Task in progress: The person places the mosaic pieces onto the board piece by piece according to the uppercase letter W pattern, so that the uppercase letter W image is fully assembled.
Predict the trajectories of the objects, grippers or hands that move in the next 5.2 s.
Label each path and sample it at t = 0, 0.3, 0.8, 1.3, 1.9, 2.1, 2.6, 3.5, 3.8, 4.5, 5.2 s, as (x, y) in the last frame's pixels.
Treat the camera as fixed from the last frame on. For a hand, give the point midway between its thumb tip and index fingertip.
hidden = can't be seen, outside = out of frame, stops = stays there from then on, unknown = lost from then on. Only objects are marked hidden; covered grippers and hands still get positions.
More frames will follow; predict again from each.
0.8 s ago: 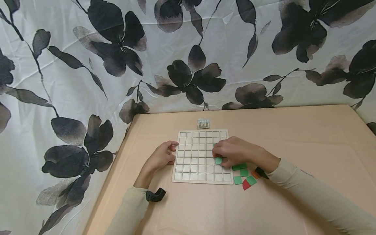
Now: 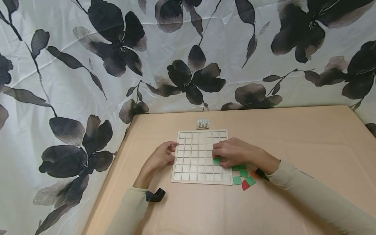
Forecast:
red quarter-circle tile: (245, 185) (245, 185) (245, 185) (245, 185) (245, 185) (245, 185) (245, 185) (247, 175) (244, 177) (245, 176) (247, 174)
green square tile: (250, 181) (250, 181) (250, 181) (250, 181) (250, 181) (250, 180) (250, 179) (255, 173) hidden hidden (256, 177)
right hand: (217, 162) (220, 160) (228, 161) (235, 170) (241, 179) (242, 182) (246, 185) (247, 177) (245, 179) (243, 178) (246, 178)

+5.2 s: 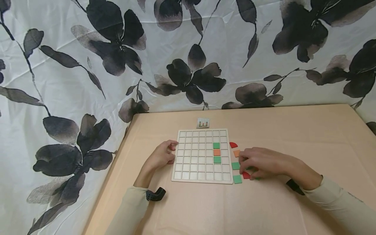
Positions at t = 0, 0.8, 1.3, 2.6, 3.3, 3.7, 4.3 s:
red quarter-circle tile: (246, 176) (244, 176) (244, 175) (233, 164) (223, 164) (219, 167) (217, 169)
right hand: (245, 179) (243, 181) (243, 178) (231, 167) (222, 167) (219, 168) (216, 168)

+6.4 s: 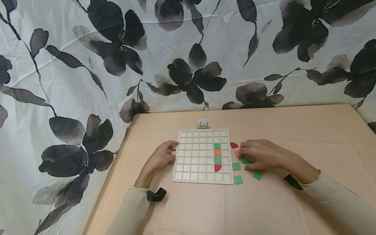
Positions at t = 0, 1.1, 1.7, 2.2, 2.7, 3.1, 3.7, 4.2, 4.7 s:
green square tile: (249, 162) (251, 163) (253, 159) (252, 158) (251, 158) (252, 157) (249, 153) (242, 152) (234, 154)
right hand: (243, 165) (252, 166) (253, 162) (253, 161) (253, 159) (254, 158) (250, 155) (242, 155) (233, 156)

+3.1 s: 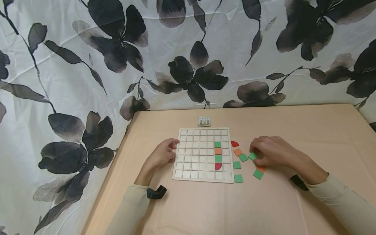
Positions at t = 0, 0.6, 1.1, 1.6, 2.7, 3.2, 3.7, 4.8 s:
green square tile: (253, 156) (250, 152) (243, 152) (234, 154) (220, 157) (215, 160) (211, 164) (210, 167)
right hand: (255, 158) (251, 154) (243, 154) (234, 155) (220, 157) (215, 161) (212, 165) (211, 167)

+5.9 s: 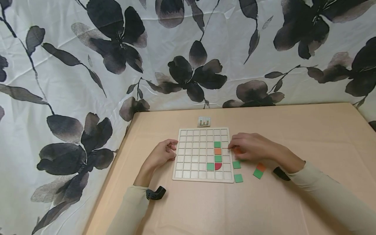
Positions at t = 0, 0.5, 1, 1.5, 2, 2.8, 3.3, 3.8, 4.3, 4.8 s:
orange square tile: hidden (237, 152) (238, 151) (239, 151) (238, 151) (238, 150) (236, 149) (231, 148) (225, 150) (218, 152)
right hand: (232, 153) (238, 152) (238, 152) (238, 152) (238, 152) (239, 152) (237, 150) (232, 149) (225, 150) (218, 153)

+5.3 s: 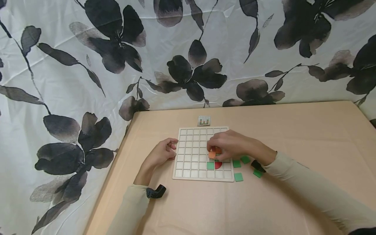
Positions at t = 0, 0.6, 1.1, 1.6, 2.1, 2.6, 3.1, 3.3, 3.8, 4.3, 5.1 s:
orange square tile: (212, 155) (205, 159) (203, 163) stops
right hand: (212, 156) (205, 161) (203, 164) (203, 165) (204, 165) (205, 164) (209, 162) (212, 160) (222, 160) (233, 157) (246, 161)

